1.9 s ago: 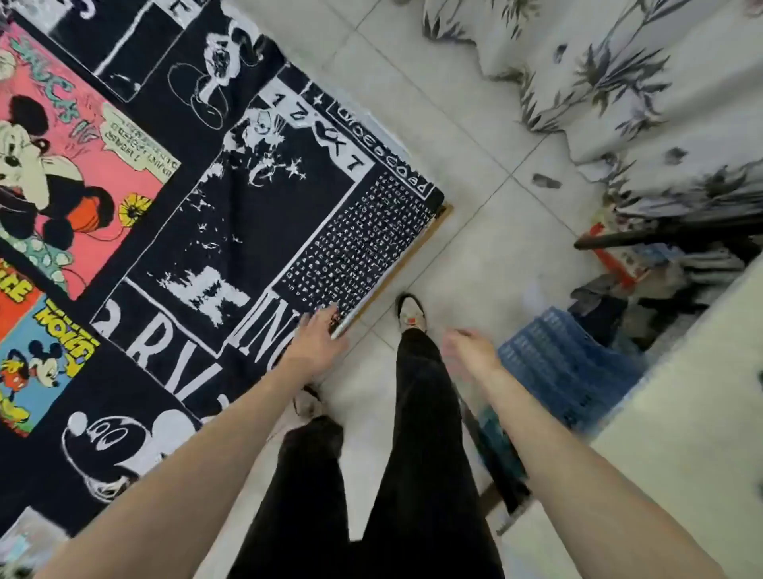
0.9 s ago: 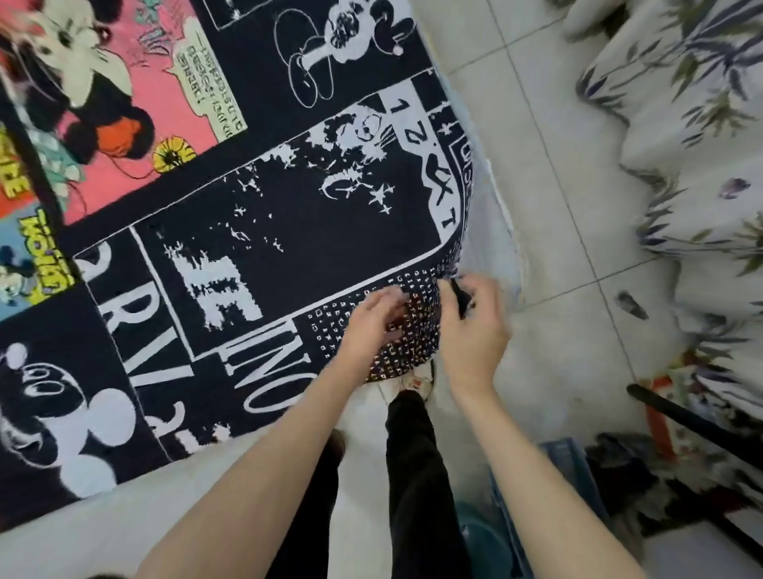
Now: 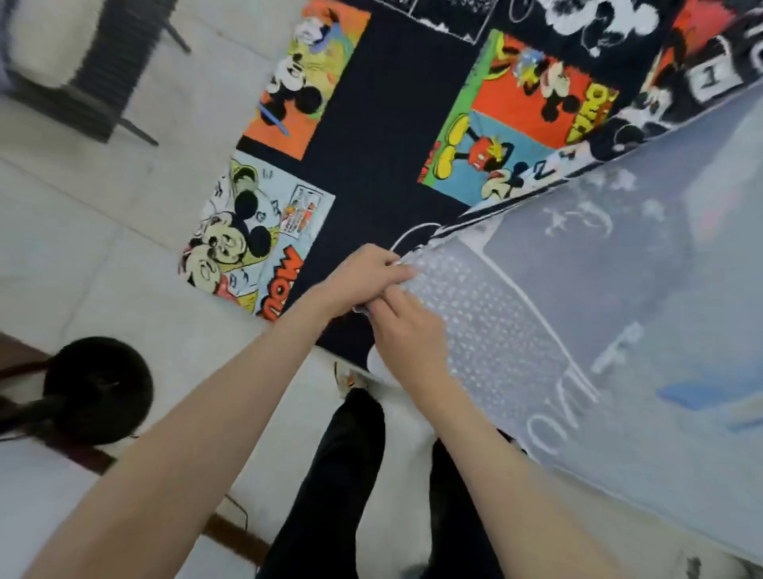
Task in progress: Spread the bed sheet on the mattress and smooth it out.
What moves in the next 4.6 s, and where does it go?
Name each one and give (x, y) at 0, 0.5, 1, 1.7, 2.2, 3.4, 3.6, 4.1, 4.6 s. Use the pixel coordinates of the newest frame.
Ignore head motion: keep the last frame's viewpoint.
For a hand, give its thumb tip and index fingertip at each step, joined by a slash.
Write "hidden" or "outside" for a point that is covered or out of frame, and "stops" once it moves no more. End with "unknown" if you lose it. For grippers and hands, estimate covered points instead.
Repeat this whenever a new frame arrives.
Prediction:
black Mickey Mouse print bed sheet: (465, 203) (395, 173) (349, 178) (304, 213) (311, 217) (309, 232) (315, 235) (291, 222) (319, 256)
left hand: (417, 270)/(386, 289) (254, 250)/(258, 257) (237, 265)/(247, 275) (159, 266)/(166, 265) (174, 267)/(180, 274) (172, 273)/(165, 277) (172, 274)/(164, 277) (168, 274)/(181, 284) (301, 342)/(306, 349)
right hand: (384, 304)/(381, 311) (285, 202)/(267, 180) (300, 207)/(295, 210) (212, 213)/(223, 216) (205, 218)/(211, 210) (191, 211)/(201, 202) (192, 213)/(202, 202) (327, 323)/(339, 327) (397, 390)/(402, 402)

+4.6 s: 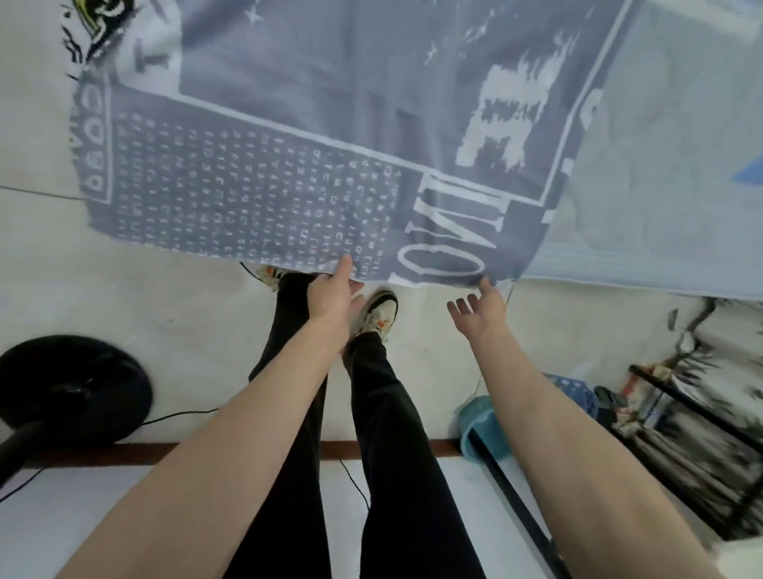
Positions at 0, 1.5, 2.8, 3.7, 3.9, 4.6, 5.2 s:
black Mickey Mouse print bed sheet: (346, 119) (407, 193) (430, 154) (428, 70) (411, 71) outside (541, 34)
left hand: (349, 258)/(352, 265) (392, 261)/(392, 264) (413, 268)/(404, 265) (433, 288)/(429, 293) (502, 294)/(482, 301) (539, 281)/(528, 285) (571, 286)/(559, 292)
right hand: (477, 275)/(476, 286) (560, 307)/(552, 312) (598, 296)/(595, 296) (574, 287)/(574, 283) (611, 195)/(608, 194) (680, 26)/(677, 21) (718, 60)/(716, 59)

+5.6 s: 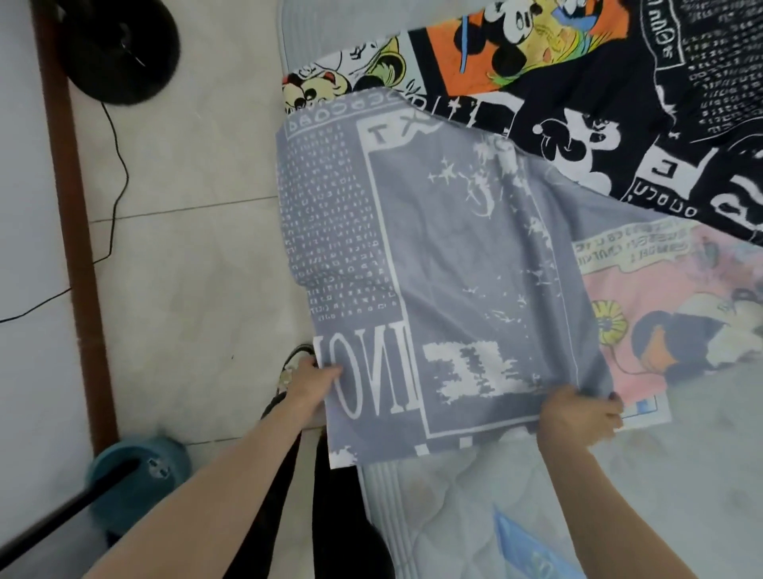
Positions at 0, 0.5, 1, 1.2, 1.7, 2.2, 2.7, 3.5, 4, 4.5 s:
black Mickey Mouse print bed sheet: (525, 227) (510, 187) (444, 120) (452, 141) (413, 119) (411, 143) (397, 131) (374, 112) (378, 136) (376, 146)
left hand: (343, 369)/(337, 363) (294, 192)/(294, 196) (281, 149)/(275, 151) (285, 122)/(287, 127) (267, 110)/(259, 99) (274, 104)/(281, 109) (269, 79)/(285, 87) (271, 91)/(274, 87) (263, 82)/(269, 83) (258, 73)/(263, 91)
right hand: (567, 393)/(602, 401) (450, 135)/(445, 148) (519, 12)/(512, 20) (478, 45)/(469, 52) outside outside outside (292, 67)/(291, 61) (275, 72)/(275, 84) (263, 64)/(280, 67)

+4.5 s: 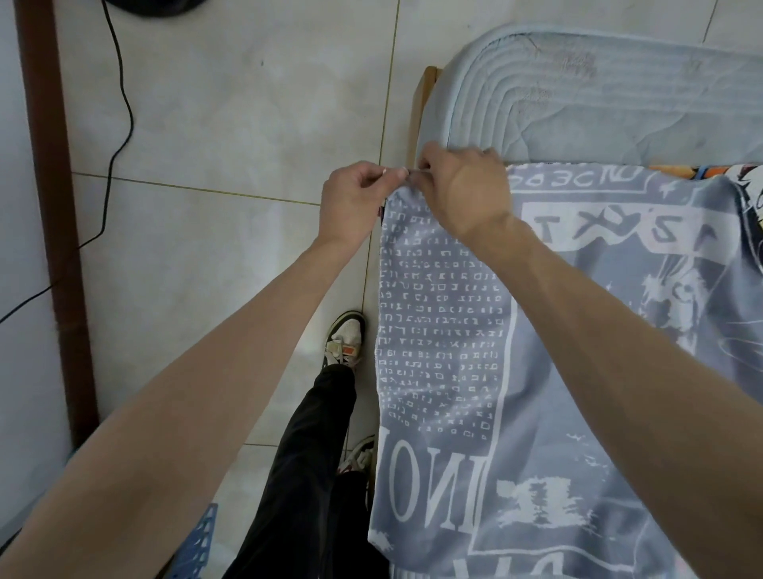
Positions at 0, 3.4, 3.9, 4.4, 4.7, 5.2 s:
black Mickey Mouse print bed sheet: (548, 370) hidden outside (712, 555) (685, 399) (685, 399)
right hand: (416, 167)/(431, 166) outside outside outside outside outside

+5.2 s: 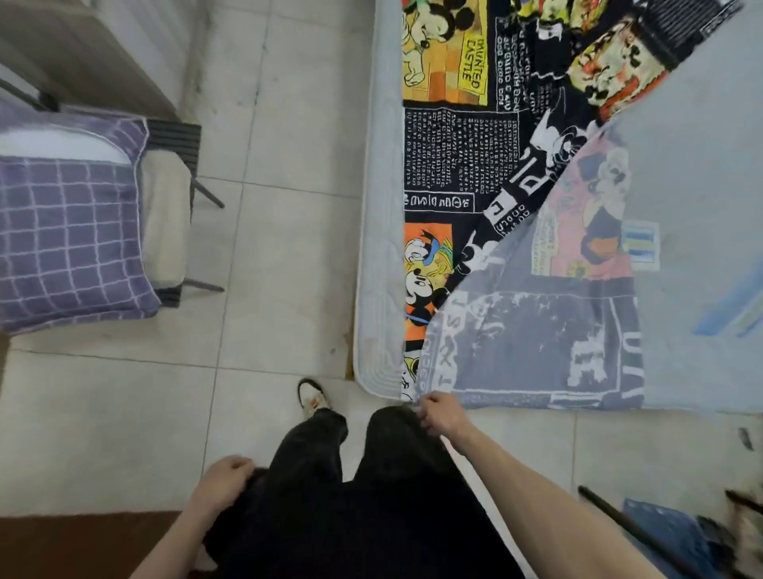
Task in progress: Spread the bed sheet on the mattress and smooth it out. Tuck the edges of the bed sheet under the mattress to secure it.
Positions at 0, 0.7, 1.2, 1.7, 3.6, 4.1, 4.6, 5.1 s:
black Mickey Mouse print bed sheet: (525, 203) (525, 203) (525, 203) (525, 203) (506, 61) (498, 107) (519, 49) (528, 33)
left hand: (247, 475)/(248, 488) (205, 99)/(211, 106) outside outside outside outside outside outside
right hand: (428, 410)/(421, 415) (376, 139)/(367, 148) outside outside outside outside outside outside

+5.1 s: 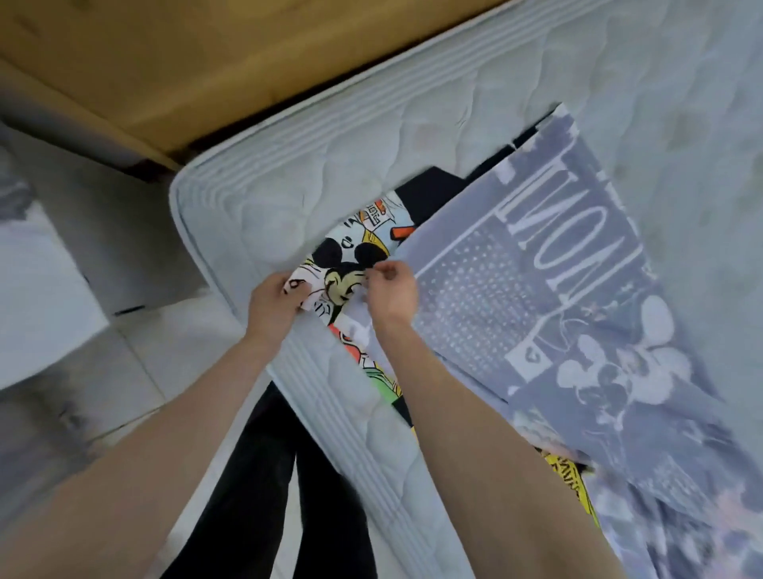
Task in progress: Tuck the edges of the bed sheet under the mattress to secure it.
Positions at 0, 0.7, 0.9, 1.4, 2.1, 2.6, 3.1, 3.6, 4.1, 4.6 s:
black Mickey Mouse print bed sheet: (536, 346) (519, 338) (504, 346) (499, 348) (494, 346) (508, 356) (505, 356) (499, 352) (509, 332) (504, 322)
left hand: (308, 286)/(305, 279) (354, 318)/(347, 292) (385, 348)/(380, 328) (294, 288)/(297, 277) (291, 268)/(274, 269) (275, 264)/(272, 276) (289, 269)/(279, 275) (284, 277)/(273, 270) (277, 271)/(278, 261) (296, 267)/(281, 262)
right hand: (372, 273)/(371, 268) (378, 303)/(372, 312) (389, 292)/(378, 301) (387, 224)/(385, 223) (366, 207)/(382, 208) (390, 204)/(404, 195) (472, 180)/(471, 164) (506, 167)/(499, 152) (591, 86)/(594, 68) (431, 182)/(417, 165)

